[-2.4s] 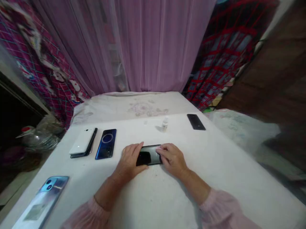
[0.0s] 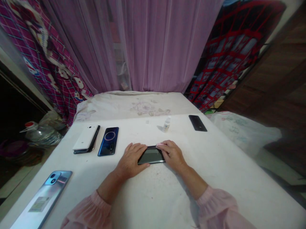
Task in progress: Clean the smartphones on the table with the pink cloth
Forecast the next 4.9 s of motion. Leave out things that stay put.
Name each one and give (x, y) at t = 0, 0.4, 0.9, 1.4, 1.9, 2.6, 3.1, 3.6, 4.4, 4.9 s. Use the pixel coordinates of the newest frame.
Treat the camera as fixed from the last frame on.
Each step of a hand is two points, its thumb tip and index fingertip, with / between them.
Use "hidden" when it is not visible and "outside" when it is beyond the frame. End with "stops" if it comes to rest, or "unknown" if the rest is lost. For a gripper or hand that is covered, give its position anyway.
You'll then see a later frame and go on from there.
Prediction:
pink cloth: (159, 146) (163, 152) (162, 150) (162, 149) (162, 148) (163, 150) (163, 153) (162, 148) (164, 153) (164, 145)
left hand: (148, 164)/(148, 148) (148, 164)/(148, 148) (148, 165)/(148, 148) (147, 164)/(148, 148) (148, 164)/(148, 148) (148, 164)/(148, 148) (148, 165)/(148, 148) (148, 165)/(148, 148) (148, 164)/(148, 148) (136, 163)/(134, 148)
right hand: (163, 149)/(155, 147) (168, 154)/(162, 157) (167, 150)/(159, 150) (167, 150)/(159, 150) (166, 149)/(159, 149) (167, 151)/(159, 152) (166, 155)/(160, 156) (165, 150)/(158, 149) (168, 153)/(162, 156) (167, 145)/(162, 144)

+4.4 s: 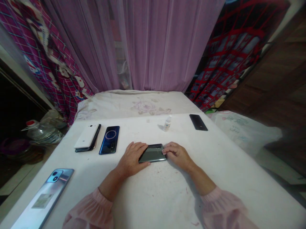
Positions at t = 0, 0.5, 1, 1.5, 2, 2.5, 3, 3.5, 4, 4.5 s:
glossy dark green smartphone: (151, 153) (149, 153) (157, 155) (161, 163) (161, 162) (161, 162) (161, 162) (156, 159) stops
pink cloth: (164, 151) (164, 144) (165, 140) (156, 146) (155, 150) (156, 147) (163, 144) (155, 143) (154, 143) (155, 145)
left hand: (148, 163)/(149, 146) (137, 162)/(135, 146) (156, 171)/(148, 153) (161, 181)/(162, 167) stops
right hand: (168, 152)/(162, 155) (167, 144)/(163, 143) (167, 142)/(161, 140) (160, 150)/(153, 147) (162, 153)/(151, 153) (162, 150)/(153, 150) (170, 148)/(161, 145) (162, 147)/(152, 145) (160, 149)/(150, 145) (160, 151)/(151, 147)

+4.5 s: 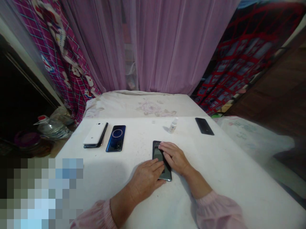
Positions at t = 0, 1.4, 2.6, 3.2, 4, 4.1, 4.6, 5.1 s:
glossy dark green smartphone: (162, 160) (162, 161) (162, 160) (163, 159) (163, 162) (162, 163) (166, 165) (162, 164)
pink cloth: (161, 146) (165, 148) (165, 146) (166, 142) (170, 151) (171, 152) (186, 161) (168, 163)
left hand: (166, 180)/(165, 168) (166, 181)/(165, 168) (165, 182)/(164, 172) (161, 175)/(162, 166) (158, 173)/(158, 154) (156, 173)/(157, 153) (150, 165)/(149, 153) (156, 168)/(151, 155)
right hand: (166, 152)/(157, 148) (167, 154)/(162, 148) (168, 150)/(161, 147) (167, 143)/(163, 142) (171, 167)/(166, 150) (171, 171)/(165, 152) (180, 160)/(177, 160) (169, 168)/(164, 167)

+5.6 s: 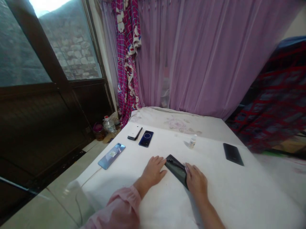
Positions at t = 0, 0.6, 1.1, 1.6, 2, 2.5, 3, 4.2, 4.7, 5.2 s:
pink cloth: (187, 169) (185, 162) (178, 166) (180, 163) (183, 166) (177, 162) (187, 166) (189, 171) (189, 164) (174, 160)
left hand: (166, 171)/(166, 160) (166, 174)/(166, 163) (164, 176)/(166, 166) (165, 184)/(169, 168) (165, 182)/(169, 168) (170, 173)/(170, 157) (169, 173)/(169, 156) (169, 173)/(169, 157) (167, 172)/(169, 157) (163, 171)/(166, 157)
right hand: (187, 169)/(185, 164) (182, 167)/(184, 161) (177, 167)/(179, 159) (178, 178)/(179, 163) (182, 179)/(181, 165) (176, 167)/(174, 160) (190, 170)/(185, 164) (191, 174)/(188, 168) (190, 164)/(187, 163) (176, 163)/(173, 160)

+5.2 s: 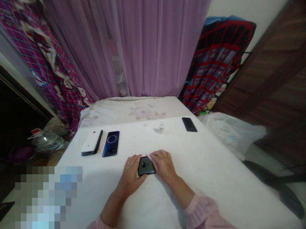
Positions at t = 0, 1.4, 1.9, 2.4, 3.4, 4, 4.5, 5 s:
pink cloth: (150, 156) (157, 149) (151, 144) (153, 151) (154, 147) (155, 151) (153, 145) (155, 150)
left hand: (142, 173)/(141, 156) (153, 182)/(147, 166) (157, 179)/(157, 161) (155, 178)/(155, 160) stops
right hand: (153, 159)/(148, 157) (159, 150)/(155, 149) (153, 144)/(148, 143) (155, 152)/(150, 151) (156, 149)/(152, 147) (158, 153)/(153, 150) (155, 145)/(151, 144) (158, 152)/(153, 149)

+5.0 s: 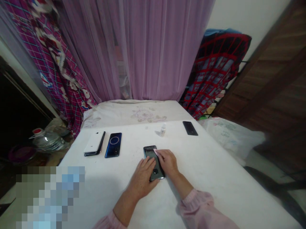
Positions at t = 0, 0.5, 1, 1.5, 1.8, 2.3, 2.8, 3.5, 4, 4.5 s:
pink cloth: (156, 152) (157, 154) (154, 146) (153, 151) (152, 148) (152, 152) (153, 152) (165, 154) (171, 154) (172, 153)
left hand: (157, 179)/(158, 162) (156, 180)/(157, 162) (154, 180)/(157, 163) (154, 179)/(154, 165) (154, 179)/(154, 165) (154, 181)/(154, 165) (158, 183)/(155, 165) (152, 163)/(160, 158) (143, 166)/(148, 154) (156, 168)/(147, 156)
right hand: (159, 154)/(154, 151) (160, 156)/(155, 153) (157, 146)/(153, 145) (154, 153)/(150, 152) (153, 149)/(150, 149) (152, 153)/(149, 153) (155, 152)/(152, 153) (166, 151)/(164, 150) (172, 149)/(169, 147) (172, 149)/(170, 146)

